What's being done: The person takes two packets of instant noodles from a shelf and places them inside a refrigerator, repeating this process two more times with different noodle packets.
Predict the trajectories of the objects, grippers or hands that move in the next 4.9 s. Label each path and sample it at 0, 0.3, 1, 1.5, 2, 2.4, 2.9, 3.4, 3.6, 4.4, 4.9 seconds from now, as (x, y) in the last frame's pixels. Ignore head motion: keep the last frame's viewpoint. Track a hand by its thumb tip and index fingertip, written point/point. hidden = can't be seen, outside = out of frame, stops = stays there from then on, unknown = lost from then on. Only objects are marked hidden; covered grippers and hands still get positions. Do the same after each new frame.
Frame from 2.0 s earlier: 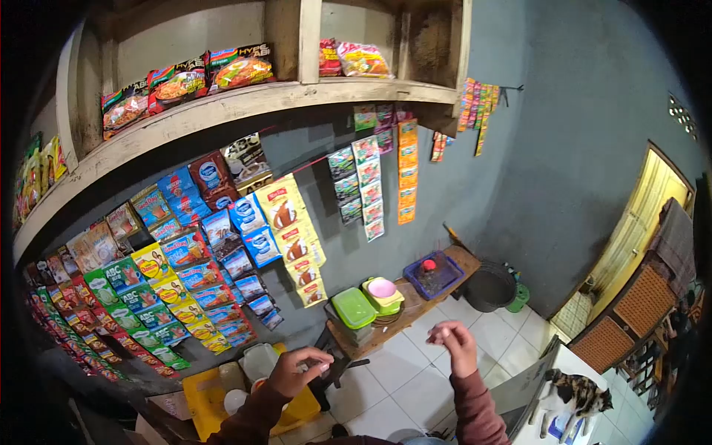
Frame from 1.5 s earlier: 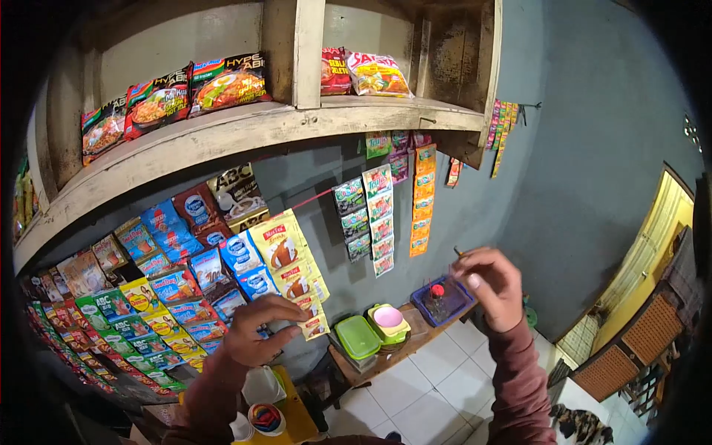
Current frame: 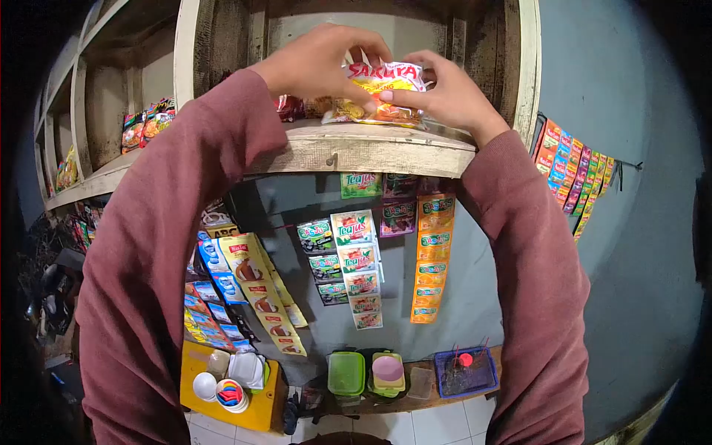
white and yellow Sakura noodle packet: (382, 91) (398, 92) (404, 94) (402, 98) (411, 47) (502, 262) (298, 388) (263, 377) (267, 375) (176, 410) (147, 419)
white and yellow Sakura noodle packet: hidden (331, 95) (337, 90) (369, 37) (303, 8) (167, 335) (194, 395) (189, 392) (195, 397) outside outside
left hand: (372, 97)/(385, 62) (361, 65)/(352, 52) (341, 101)/(348, 63) (359, 53)/(360, 25) (314, 35)/(288, 5) (173, 337)/(148, 308) (189, 390)/(189, 382) (184, 387)/(182, 380) (190, 392)/(187, 386) outside outside
right hand: (387, 98)/(405, 63) (408, 102)/(424, 64) (423, 112)/(434, 78) (435, 110)/(426, 86) (430, 71)/(440, 45) (491, 284)/(536, 250) (302, 390)/(297, 390) (267, 381)/(266, 375) (271, 380)/(267, 373) (173, 412)/(168, 403) (142, 420)/(141, 415)

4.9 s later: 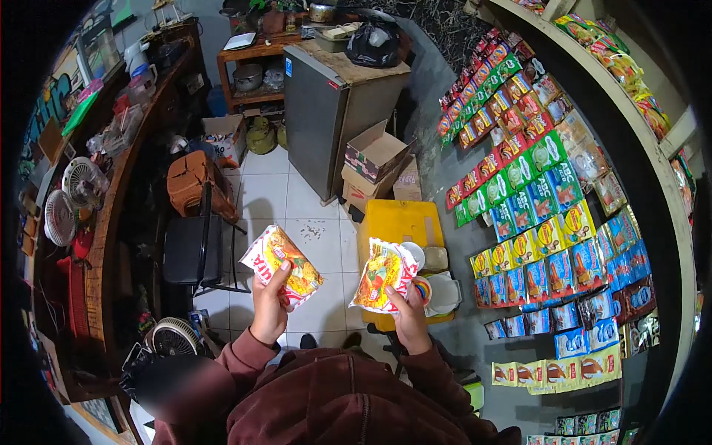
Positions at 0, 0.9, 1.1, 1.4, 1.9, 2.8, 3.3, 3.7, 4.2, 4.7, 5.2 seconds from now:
white and yellow Sakura noodle packet: (385, 277) (357, 187) (328, 166) (300, 135) (327, 115) (307, 88) (265, 66) (268, 62) (279, 44) stops
white and yellow Sakura noodle packet: (281, 267) (271, 204) (246, 190) (214, 156) (254, 116) (257, 90) (221, 79) (224, 73) (244, 49) (249, 48) (244, 44)
left hand: (286, 263)/(287, 255) (274, 198)/(271, 195) (247, 185)/(246, 183) (215, 150)/(216, 151) (257, 111)/(256, 114) (258, 86)/(257, 89) (222, 77)/(221, 77) (225, 72)/(223, 73) (246, 47)/(243, 49) (251, 47)/(249, 48) (244, 44)/(246, 45)
right hand: (389, 288)/(389, 273) (363, 192)/(358, 182) (330, 179)/(330, 163) (300, 146)/(305, 132) (332, 118)/(338, 114) (317, 82)/(315, 83) (276, 58)/(275, 60) (278, 53)/(275, 56) (285, 39)/(285, 41) (288, 40)/(290, 43) (288, 37)/(290, 39)

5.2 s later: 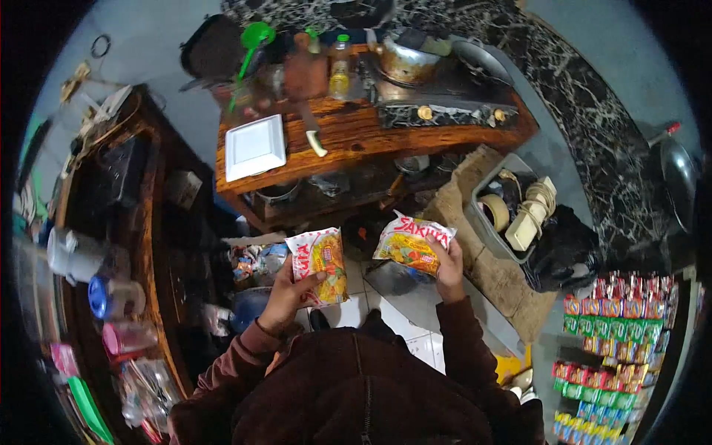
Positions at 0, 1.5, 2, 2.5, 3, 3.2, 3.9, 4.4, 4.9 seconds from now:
white and yellow Sakura noodle packet: (414, 244) (427, 239) (413, 255) (425, 364) (447, 419) (458, 427) (435, 430) (402, 348) (430, 305)
white and yellow Sakura noodle packet: (318, 266) (358, 211) (357, 219) (372, 247) (413, 310) (421, 321) (419, 325) (418, 267) (427, 254)
grey refrigerator door: (406, 280) (447, 295) (452, 309) (437, 360) (441, 377) (446, 381) (438, 392) stops
left hand: (323, 276)/(319, 255) (359, 212)/(363, 202) (356, 220)/(363, 211) (370, 247)/(382, 240) (411, 312)/(423, 303) (418, 324)/(430, 315) (418, 327)/(425, 322) (419, 265)/(422, 258) (419, 264)/(427, 255)
right hand: (430, 237)/(428, 229) (441, 231)/(440, 229) (427, 243)/(425, 239) (443, 372)/(441, 360) (459, 429)/(460, 418) (471, 438)/(471, 428) (436, 442)/(444, 441) (408, 355)/(409, 355) (439, 307)/(437, 305)

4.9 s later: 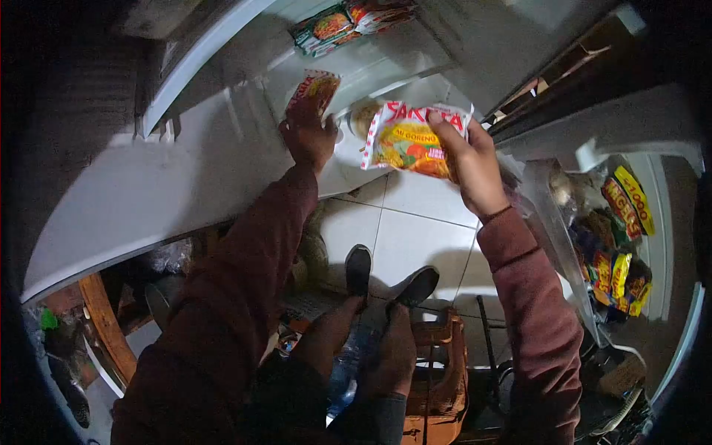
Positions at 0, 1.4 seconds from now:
white and yellow Sakura noodle packet: (416, 139) (298, 72)
left hand: (332, 117)/(314, 95) (300, 96)/(293, 73)
right hand: (434, 118)/(427, 118) (411, 102)/(412, 95)

